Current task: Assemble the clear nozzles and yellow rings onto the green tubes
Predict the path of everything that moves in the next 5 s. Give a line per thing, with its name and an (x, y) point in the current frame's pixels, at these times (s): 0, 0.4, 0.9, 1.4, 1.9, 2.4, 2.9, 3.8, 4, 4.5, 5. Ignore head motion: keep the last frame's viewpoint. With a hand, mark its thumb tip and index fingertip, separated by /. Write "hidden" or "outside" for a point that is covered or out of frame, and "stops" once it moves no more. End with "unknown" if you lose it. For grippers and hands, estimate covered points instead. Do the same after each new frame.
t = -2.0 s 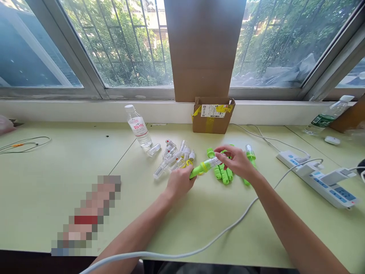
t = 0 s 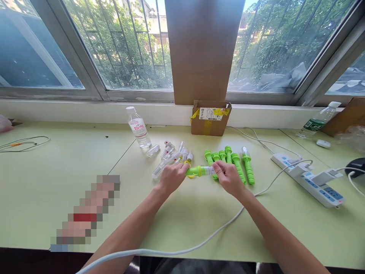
green tube: (194, 171) (193, 172) (194, 174) (199, 174) (195, 174) (198, 173) (193, 168) (199, 163) (197, 163) (191, 160) (216, 165)
clear nozzle: (210, 170) (209, 175) (207, 172) (213, 177) (209, 171) (212, 177) (206, 164) (211, 165) (209, 165) (208, 149) (218, 140)
left hand: (186, 168)/(185, 171) (185, 166)/(182, 168) (190, 182)/(184, 185) (185, 167)/(186, 169) (192, 186)/(183, 186) (181, 169)/(182, 170) (187, 178)/(181, 179) (181, 159)/(183, 161) (180, 159)/(181, 160) (188, 166)/(184, 168) (212, 192)/(211, 173)
right hand: (214, 165)/(213, 172) (210, 178)/(207, 174) (213, 165)/(209, 169) (211, 185)/(216, 186) (211, 160)/(214, 168) (211, 184)/(214, 185) (210, 157)/(212, 163) (212, 168)/(211, 169) (210, 169)/(209, 168) (206, 168)/(209, 158) (211, 164)/(213, 170)

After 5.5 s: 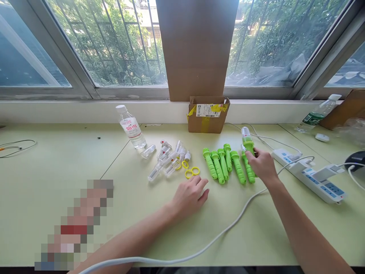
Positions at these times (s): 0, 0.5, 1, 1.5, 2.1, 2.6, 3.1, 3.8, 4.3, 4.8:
green tube: (250, 151) (257, 159) (255, 164) (255, 166) stops
clear nozzle: (246, 134) (253, 147) (249, 150) stops
green tube: (238, 167) (238, 167) (238, 167) (238, 167) (238, 167) (238, 167) (238, 167) (238, 167) (233, 156) (233, 164)
left hand: (206, 191)/(206, 186) (204, 189)/(204, 186) (200, 184)/(199, 181) (193, 179)/(191, 173) (192, 177)/(188, 173) (194, 175)/(189, 174) (193, 175)/(192, 167) stops
right hand: (246, 152)/(247, 158) (253, 159)/(256, 165) (252, 162)/(255, 166) (250, 160)/(254, 163) (252, 155)/(254, 155) (226, 163)/(224, 161) (221, 168)/(218, 163) (224, 166)/(225, 167) (231, 163)/(231, 160) (233, 165)/(234, 160)

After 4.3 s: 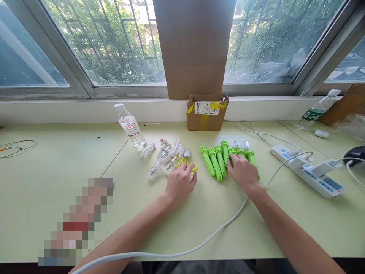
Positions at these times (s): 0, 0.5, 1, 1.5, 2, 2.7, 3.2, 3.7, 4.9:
green tube: (232, 153) (232, 161) (231, 161) (227, 154) (202, 169) (201, 169) (190, 172) (198, 169) (199, 171)
yellow ring: (194, 168) (194, 168) (194, 169) (192, 168) hidden hidden (210, 163) (212, 164) (207, 167)
left hand: (194, 173)/(194, 168) (195, 173)/(193, 165) (194, 173)/(194, 166) (195, 171)/(195, 167) (199, 170)/(200, 173) (200, 175)/(202, 171) (195, 164)/(196, 168) (201, 174)/(196, 177) (198, 176)/(195, 172)
right hand: (230, 160)/(230, 157) (232, 162)/(232, 157) (231, 162)/(232, 154) (227, 155)/(229, 146) (204, 175)/(201, 174) (203, 175)/(200, 173) (206, 172)/(203, 169) (211, 167)/(212, 161) (210, 169)/(208, 168)

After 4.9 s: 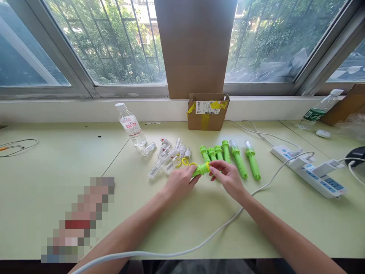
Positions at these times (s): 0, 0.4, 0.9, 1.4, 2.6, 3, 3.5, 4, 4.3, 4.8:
left hand: (198, 175)/(196, 171) (199, 176)/(196, 172) (198, 177)/(196, 172) (197, 177)/(195, 173) (200, 180)/(196, 179) (202, 181)/(202, 167) (204, 183)/(207, 165) (205, 182)/(205, 168) (205, 182)/(205, 168) (204, 180)/(204, 168)
right hand: (210, 168)/(209, 167) (210, 169)/(209, 167) (210, 171)/(210, 169) (210, 171)/(209, 168) (211, 171)/(209, 169) (210, 174)/(208, 169) (208, 177)/(206, 169) (207, 177)/(210, 174) stops

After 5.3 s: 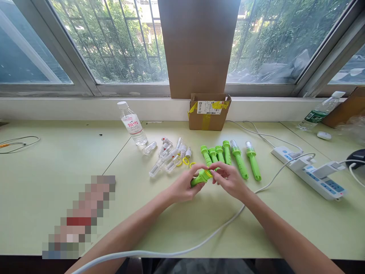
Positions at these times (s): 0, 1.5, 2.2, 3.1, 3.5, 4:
left hand: (206, 184)/(208, 171) (207, 182)/(206, 167) (202, 181)/(205, 167) stops
right hand: (211, 172)/(209, 171) (206, 179)/(214, 176) (207, 175)/(206, 170) (206, 176)/(209, 172) (209, 173)/(208, 167) (209, 178)/(205, 164)

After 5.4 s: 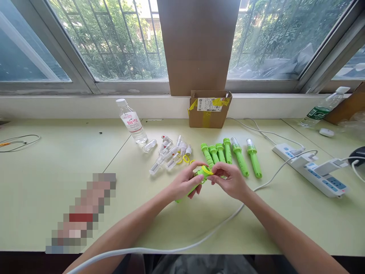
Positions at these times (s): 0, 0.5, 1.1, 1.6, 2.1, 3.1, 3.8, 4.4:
green tube: (193, 183) (192, 185) (192, 177) (196, 172) (191, 183) (191, 185) (201, 171) (200, 171)
yellow ring: (207, 170) (207, 167) (205, 164) (203, 165) (202, 165) (205, 167) (211, 162) (210, 162)
left hand: (204, 176)/(207, 169) (204, 171)/(208, 167) (205, 171)/(205, 162) (205, 172)/(204, 163) (206, 172)/(201, 166) (205, 172)/(203, 170) (208, 177)/(206, 179) (206, 178)/(204, 182)
right hand: (208, 178)/(213, 177) (211, 174)/(212, 177) (209, 173)/(210, 170) (208, 174)/(208, 169) (208, 173)/(209, 169) (205, 177)/(211, 172) (208, 173)/(216, 168) (208, 173)/(216, 168)

